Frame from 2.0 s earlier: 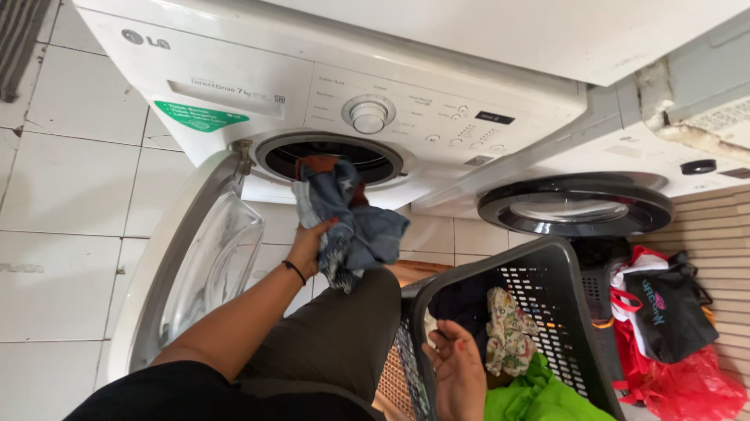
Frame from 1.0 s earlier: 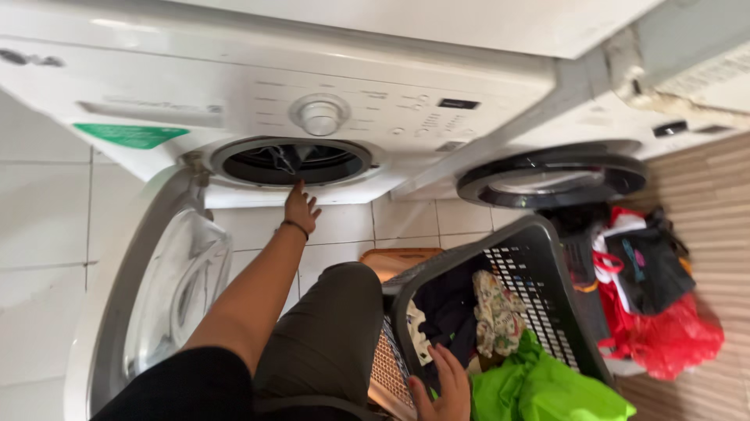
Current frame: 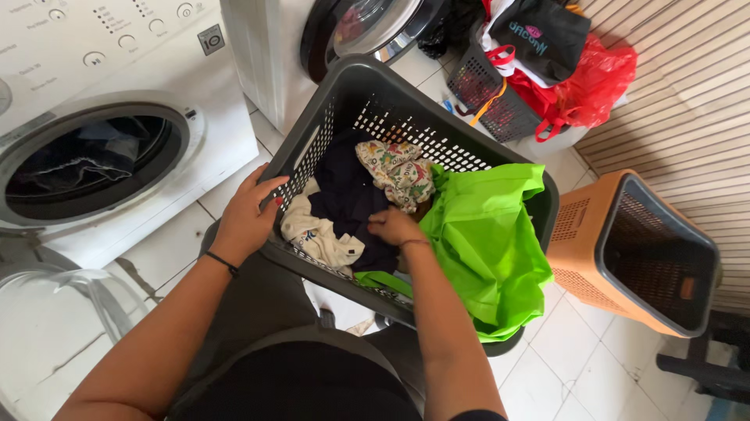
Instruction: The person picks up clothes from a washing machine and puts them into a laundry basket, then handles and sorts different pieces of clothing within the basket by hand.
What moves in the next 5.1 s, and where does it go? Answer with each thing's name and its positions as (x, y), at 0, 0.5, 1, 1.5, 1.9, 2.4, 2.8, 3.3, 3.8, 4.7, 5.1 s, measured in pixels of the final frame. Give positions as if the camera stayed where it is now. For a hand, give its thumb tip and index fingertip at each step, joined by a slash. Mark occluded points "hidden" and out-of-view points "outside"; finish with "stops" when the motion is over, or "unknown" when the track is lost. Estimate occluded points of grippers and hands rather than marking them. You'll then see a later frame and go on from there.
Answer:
dark gray laundry basket: (404, 205) (427, 221) stops
navy garment with red trim: (369, 228) (413, 243) (498, 249) (383, 244) (391, 238) (383, 208) (385, 207) (383, 210) (387, 214) (392, 211) (404, 271)
left hand: (279, 200)/(287, 176) (318, 210)/(321, 183) (410, 281)/(418, 235) (357, 195)/(359, 201) (367, 221)/(372, 199) (362, 190)/(350, 169) (365, 197)/(368, 192) (376, 208)/(377, 201) (392, 244)/(394, 217) (363, 207)/(365, 210) (375, 259)/(374, 242)
right hand: (370, 228)/(372, 219) (443, 226)/(437, 233) (597, 267)/(573, 232) (409, 258)/(423, 217) (415, 239)/(436, 217) (394, 240)/(420, 213) (395, 257)/(400, 244) (390, 253)/(387, 252) (433, 243)/(426, 223) (422, 242)/(437, 221) (443, 266)/(451, 248)

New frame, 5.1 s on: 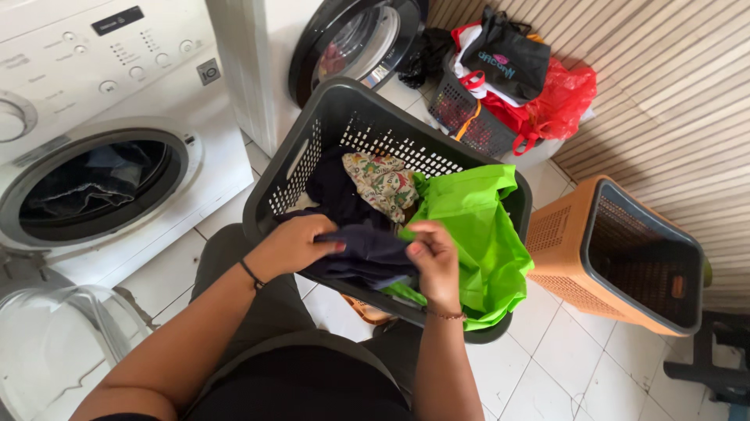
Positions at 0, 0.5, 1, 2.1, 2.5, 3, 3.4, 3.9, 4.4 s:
navy garment with red trim: (363, 251) (363, 245) (361, 238) (357, 222) (364, 237) (360, 246) (357, 240) (364, 232) (357, 230)
left hand: (339, 247)/(337, 231) (351, 239)/(347, 223) (363, 230)/(365, 220) (357, 211)/(344, 162) (369, 239)/(356, 226) (347, 211)/(350, 216) (351, 205)/(352, 209) (344, 190)/(334, 188) (365, 226)/(362, 221)
right hand: (403, 244)/(408, 226) (396, 237)/(386, 225) (379, 242)/(381, 228) (376, 232)/(380, 232) (386, 230)/(381, 237) (403, 224)/(401, 229) (370, 240)/(383, 228) (415, 233)/(415, 228) (394, 235)/(395, 234)

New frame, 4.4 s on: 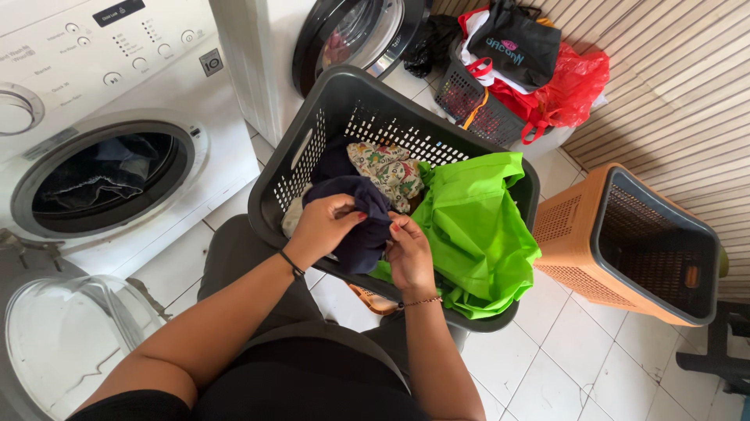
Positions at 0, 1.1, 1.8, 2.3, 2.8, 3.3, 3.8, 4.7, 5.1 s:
left hand: (365, 216)/(363, 211) (351, 203)/(350, 202) (357, 219)/(358, 235) (359, 220)/(356, 221) (364, 225)/(352, 223) (357, 218)/(344, 207) (364, 226)/(362, 225) (338, 215)/(342, 218) (337, 212)/(342, 217)
right hand: (395, 225)/(396, 224) (364, 233)/(367, 223) (390, 233)/(392, 226) (374, 232)/(373, 226) (365, 240)/(367, 225) (390, 235)/(391, 235) (383, 236)/(380, 230) (364, 234)/(370, 232) (415, 229)/(413, 230)

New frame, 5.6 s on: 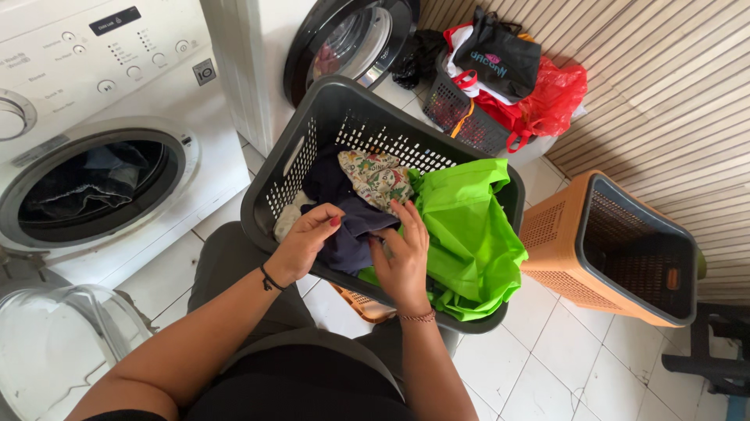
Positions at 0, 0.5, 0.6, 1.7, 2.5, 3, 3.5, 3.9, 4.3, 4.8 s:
navy garment with red trim: (354, 234) (360, 229) (359, 232) (350, 219) (350, 220) (350, 227) (357, 229) (354, 231) (347, 228) (341, 224)
left hand: (337, 219)/(343, 222) (353, 228)/(359, 226) (353, 227)/(359, 221) (351, 184)/(345, 197) (326, 179)/(312, 163) (367, 244)/(363, 234) (340, 183)/(334, 188) (354, 195)/(360, 193) (340, 189)/(350, 185) (332, 192)/(337, 179)
right hand: (377, 241)/(377, 231) (369, 255)/(374, 243) (379, 244)/(384, 239) (370, 249)/(371, 241) (396, 242)/(395, 237) (384, 252)/(393, 232) (414, 237)/(413, 227) (354, 243)/(363, 231) (356, 238)/(359, 234) (361, 237)/(366, 235)

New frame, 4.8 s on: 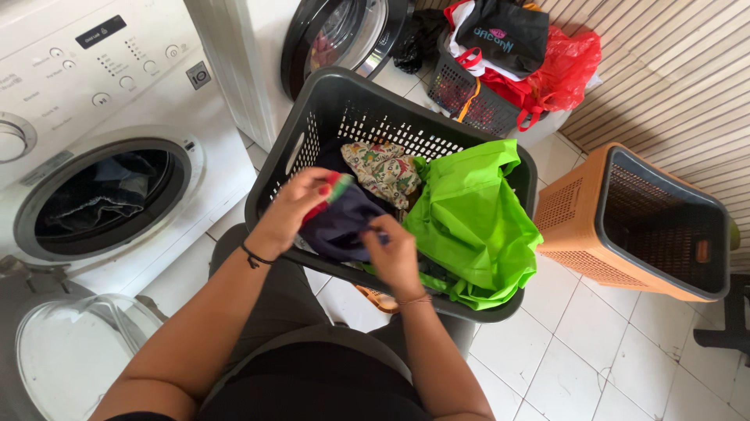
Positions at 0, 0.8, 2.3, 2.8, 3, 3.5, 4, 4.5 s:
navy garment with red trim: (342, 220) (356, 232) (358, 221) (355, 222) (350, 226) (392, 232) (395, 194) (350, 194)
left hand: (330, 189)/(335, 175) (341, 228)/(342, 235) (355, 228)/(357, 227) (338, 223)/(343, 227) (343, 227)/(348, 228) (345, 220)/(350, 201) (335, 189)/(333, 177) (337, 240)/(337, 228)
right hand: (364, 232)/(368, 230) (388, 232)/(392, 224) (359, 262)/(360, 256) (375, 250)/(374, 238) (352, 270)/(356, 252) (449, 240)/(445, 236) (483, 224)/(484, 217) (400, 217)/(397, 209)

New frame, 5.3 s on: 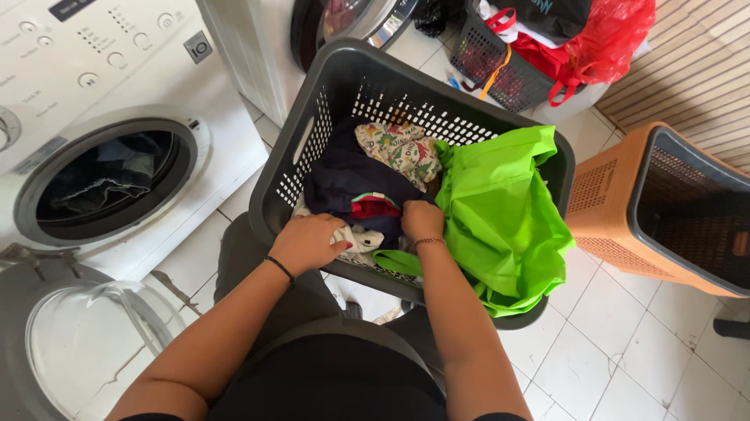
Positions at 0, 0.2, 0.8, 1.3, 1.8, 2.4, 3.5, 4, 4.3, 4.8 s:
dark gray laundry basket: (410, 185) (410, 185) (410, 185) (410, 185) (410, 185) (410, 185) (410, 185) (352, 175) (356, 164) (361, 159)
navy garment with red trim: (363, 189) (365, 189) (379, 225) (380, 243) (384, 226) (388, 269) (375, 220) (146, 169) (151, 219) hidden
left hand: (345, 244)/(342, 227) (347, 244)/(341, 225) (366, 243)/(357, 238) (357, 214)/(356, 209) (337, 193)/(332, 187) (399, 251)/(402, 216) (304, 272)/(291, 191) (151, 193)/(145, 171) (147, 219)/(141, 219) (121, 170)/(130, 169)
right hand: (407, 215)/(409, 214) (406, 217)/(409, 217) (420, 294)/(421, 291) (414, 274)/(420, 258) (454, 245)/(458, 245) (395, 244)/(406, 213) (403, 255)/(405, 213) (264, 263)/(256, 216) (277, 272)/(268, 235) (267, 268)/(267, 234)

